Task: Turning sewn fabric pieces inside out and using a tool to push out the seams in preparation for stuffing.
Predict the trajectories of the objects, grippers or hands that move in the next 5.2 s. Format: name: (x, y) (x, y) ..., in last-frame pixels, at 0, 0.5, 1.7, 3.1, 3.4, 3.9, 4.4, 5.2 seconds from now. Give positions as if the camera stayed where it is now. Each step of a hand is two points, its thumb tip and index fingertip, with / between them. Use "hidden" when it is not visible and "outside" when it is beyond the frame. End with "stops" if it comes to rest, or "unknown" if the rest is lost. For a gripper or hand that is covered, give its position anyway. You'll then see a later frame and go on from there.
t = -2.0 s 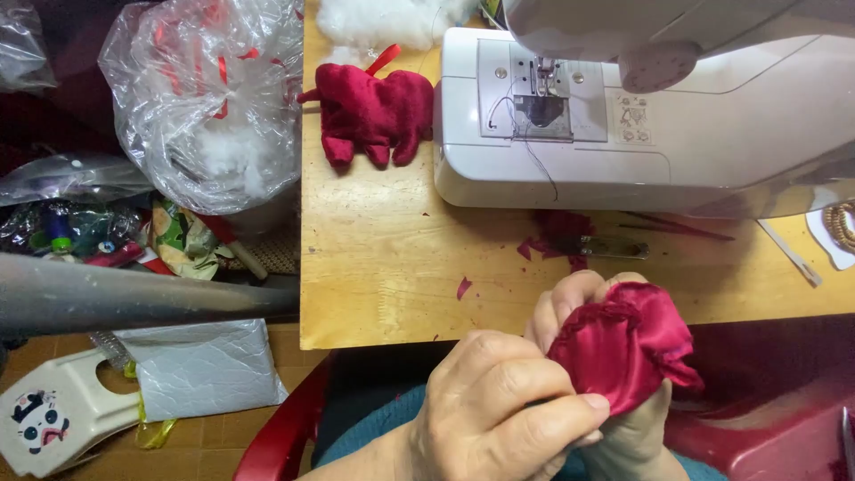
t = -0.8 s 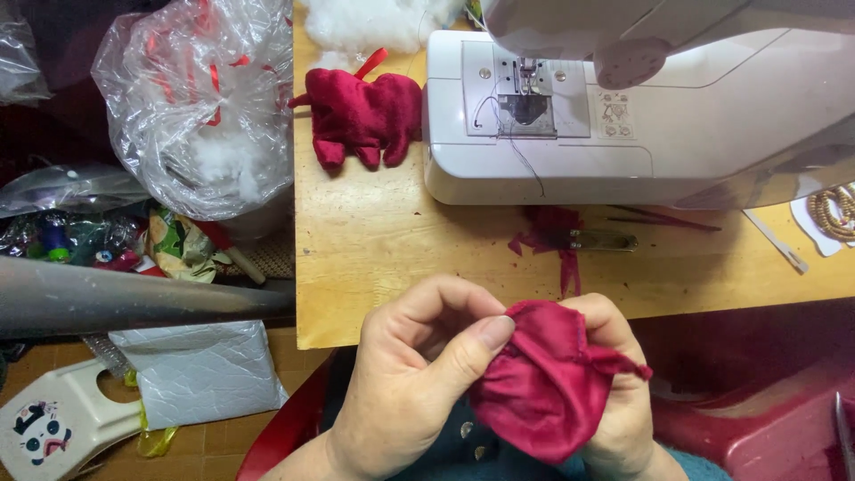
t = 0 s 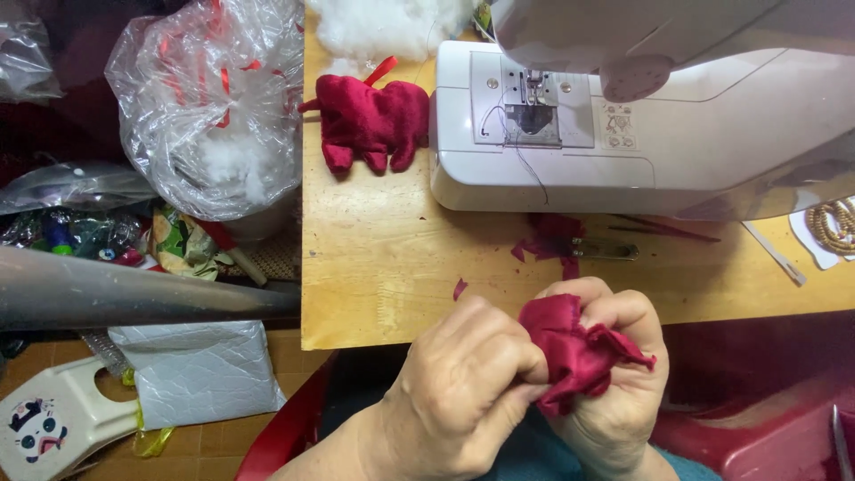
unstuffed red velvet fabric piece: (572, 353) (554, 343) (525, 313) (562, 342) (571, 348) (587, 363) (573, 369) (548, 304)
left hand: (543, 372)/(535, 377) (525, 346)/(520, 351) (505, 322)/(505, 322) (526, 342)/(511, 319) (535, 341)/(523, 333) (546, 366)/(540, 361) (536, 348)/(536, 309) (509, 320)/(501, 320)
right hand: (551, 357)/(588, 334) (525, 346)/(577, 343) (494, 306)/(533, 323) (542, 336)/(570, 319) (565, 341)/(579, 322) (599, 347)/(600, 346) (571, 357)/(591, 351) (494, 332)/(529, 308)

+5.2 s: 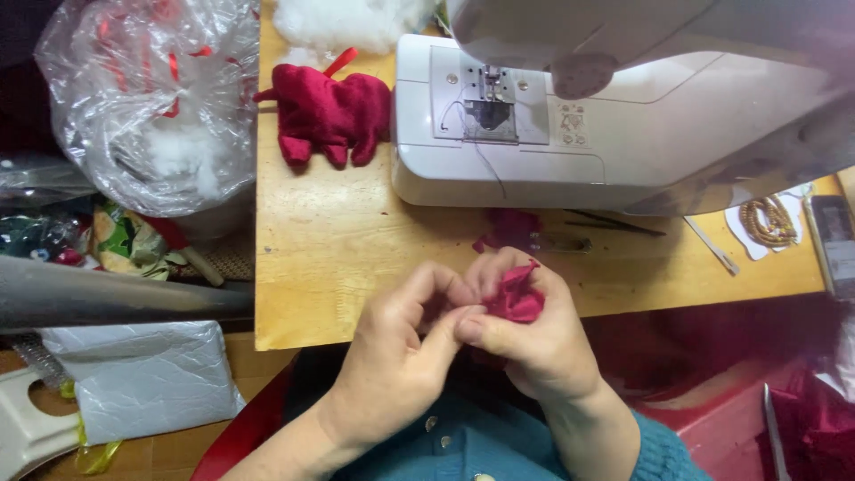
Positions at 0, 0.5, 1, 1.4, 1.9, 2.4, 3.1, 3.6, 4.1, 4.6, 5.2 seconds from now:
unstuffed red velvet fabric piece: (513, 297) (527, 303) (420, 238) (414, 233) (415, 233) (413, 235) (419, 233) (469, 293) (501, 343) (506, 364) (494, 356)
left hand: (475, 314)/(468, 314) (481, 306)/(473, 309) (402, 253)/(394, 254) (397, 243)/(388, 245) (396, 246)/(389, 248) (394, 245)/(386, 248) (402, 246)/(394, 249) (443, 306)/(436, 305) (455, 350)/(437, 337) (459, 346)/(443, 334) (475, 333)/(485, 309)
right hand: (461, 326)/(494, 301) (484, 323)/(535, 307) (723, 264)/(740, 262) (827, 270)/outside (816, 257)/outside (817, 255)/outside (842, 253)/outside (599, 356)/(601, 309) (478, 378)/(504, 333) (489, 396)/(520, 361) (488, 355)/(501, 350)

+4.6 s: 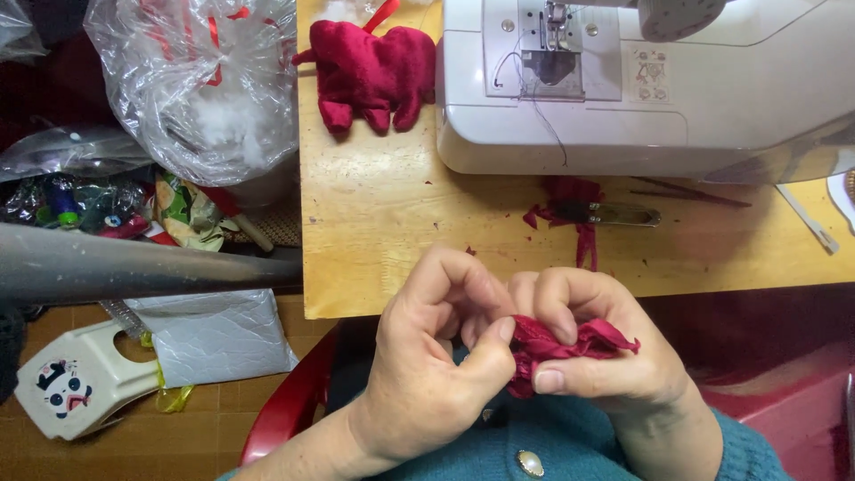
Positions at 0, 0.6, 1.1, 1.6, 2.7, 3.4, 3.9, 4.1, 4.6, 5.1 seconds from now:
unstuffed red velvet fabric piece: (561, 346) (546, 335) (534, 325) (513, 319) (547, 338) (545, 325) (521, 322) (515, 315) (539, 288) (528, 300)
left hand: (507, 324)/(490, 311) (525, 310)/(537, 284) (512, 284)/(496, 250) (501, 276)/(477, 247) (533, 311)/(526, 312) (507, 278)/(503, 273) (532, 295)/(511, 297) (498, 253)/(493, 261) (519, 270)/(509, 224) (515, 290)/(497, 284)
right hand: (541, 380)/(576, 343) (538, 333)/(554, 330) (508, 355)/(536, 311) (498, 337)/(548, 339) (541, 353)/(570, 335) (571, 337)/(597, 326) (547, 332)/(558, 321) (523, 337)/(555, 334) (557, 290)/(587, 281) (552, 300)/(552, 269)

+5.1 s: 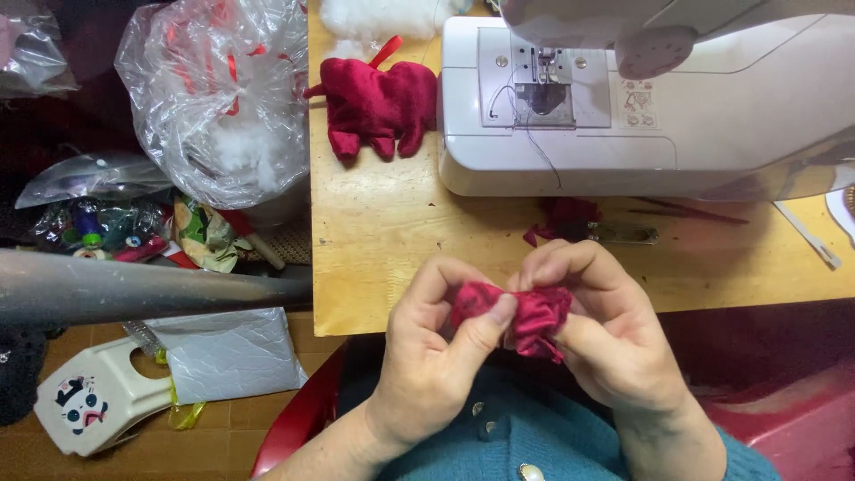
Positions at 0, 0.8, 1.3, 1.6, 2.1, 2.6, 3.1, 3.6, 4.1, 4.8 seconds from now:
unstuffed red velvet fabric piece: (521, 315) (440, 269) (492, 283) (513, 279) (485, 297) (484, 264) (485, 282) (485, 294) (510, 262) (516, 259)
left hand: (508, 306)/(492, 300) (401, 225)/(387, 239) (489, 294)/(475, 242) (488, 267)/(500, 247) (497, 252)/(478, 229) (510, 275)/(492, 220) (502, 259)/(479, 233) (506, 283)/(478, 234) (465, 264)/(470, 243) (419, 222)/(451, 215)
right hand: (544, 315)/(544, 286) (578, 323)/(594, 307) (546, 296)/(546, 285) (572, 241)/(550, 257) (535, 291)/(530, 250) (522, 251)/(499, 282) (528, 247)/(516, 253) (519, 256)/(515, 246) (568, 209)/(573, 213) (516, 286)/(538, 214)

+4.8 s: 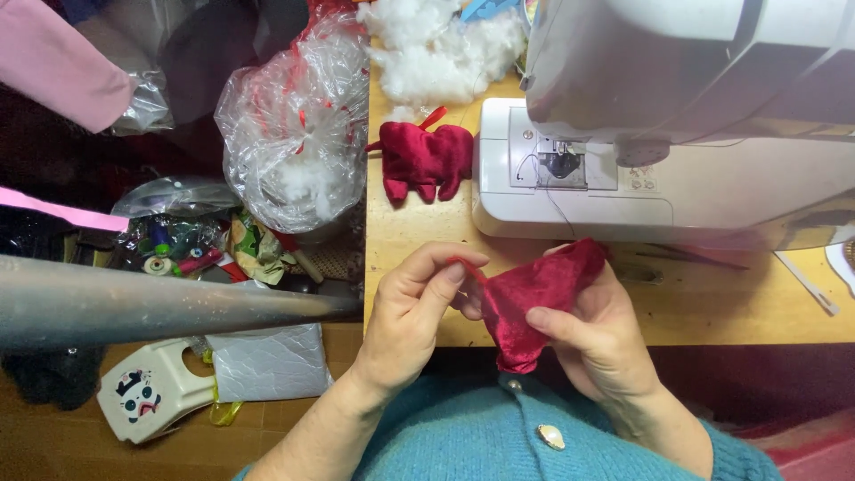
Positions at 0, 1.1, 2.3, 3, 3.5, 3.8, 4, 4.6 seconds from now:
unstuffed red velvet fabric piece: (532, 297) (539, 282) (528, 288) (516, 283) (497, 317) (482, 332) (486, 333) (498, 325)
left hand: (461, 267)/(484, 263) (496, 308)/(480, 279) (470, 281)/(458, 280) (525, 320)/(532, 316) (505, 306)/(487, 265) (493, 310)/(479, 266) (494, 310)/(477, 267) (494, 298)/(490, 263)
right hand: (531, 316)/(551, 260) (546, 294)/(563, 280) (547, 289)/(533, 272) (540, 303)/(537, 278) (538, 304)/(560, 300) (533, 320)/(527, 316) (530, 331)/(544, 327) (706, 281)/(697, 254)

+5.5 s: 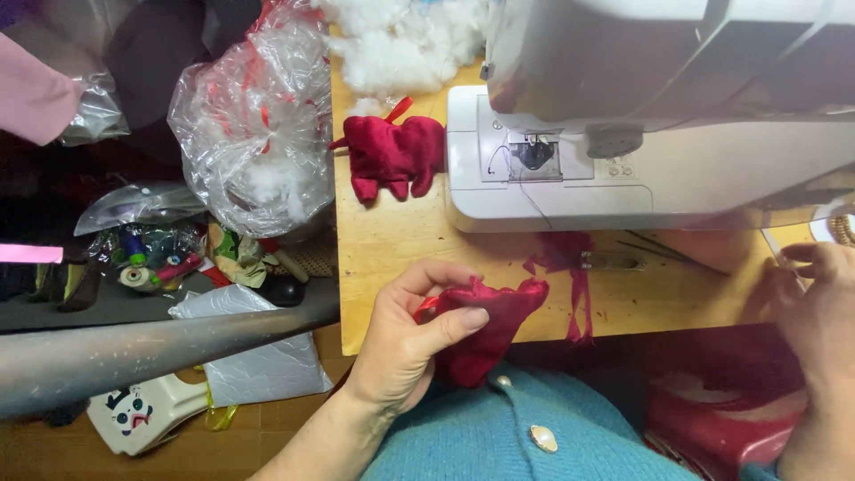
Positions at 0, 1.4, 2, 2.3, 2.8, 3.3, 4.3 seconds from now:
unstuffed red velvet fabric piece: (481, 325) (475, 328) (476, 334) (464, 325) (462, 323) (472, 320) (475, 298)
silver metal tweezers: (778, 254) (757, 347) (599, 321) (572, 330) (559, 334) (528, 336) (532, 320)
left hand: (482, 317)/(470, 281) (491, 315)/(483, 272) (505, 319)/(481, 287) (490, 312)/(463, 286) (485, 308)/(462, 282) (498, 313)/(474, 267) (457, 257)/(463, 267)
right hand: (780, 263)/(787, 255) (756, 358)/(769, 340) (583, 330)/(586, 315) (571, 337)/(558, 318) (577, 342)/(558, 318) (527, 327)/(514, 337) (542, 331)/(533, 340)

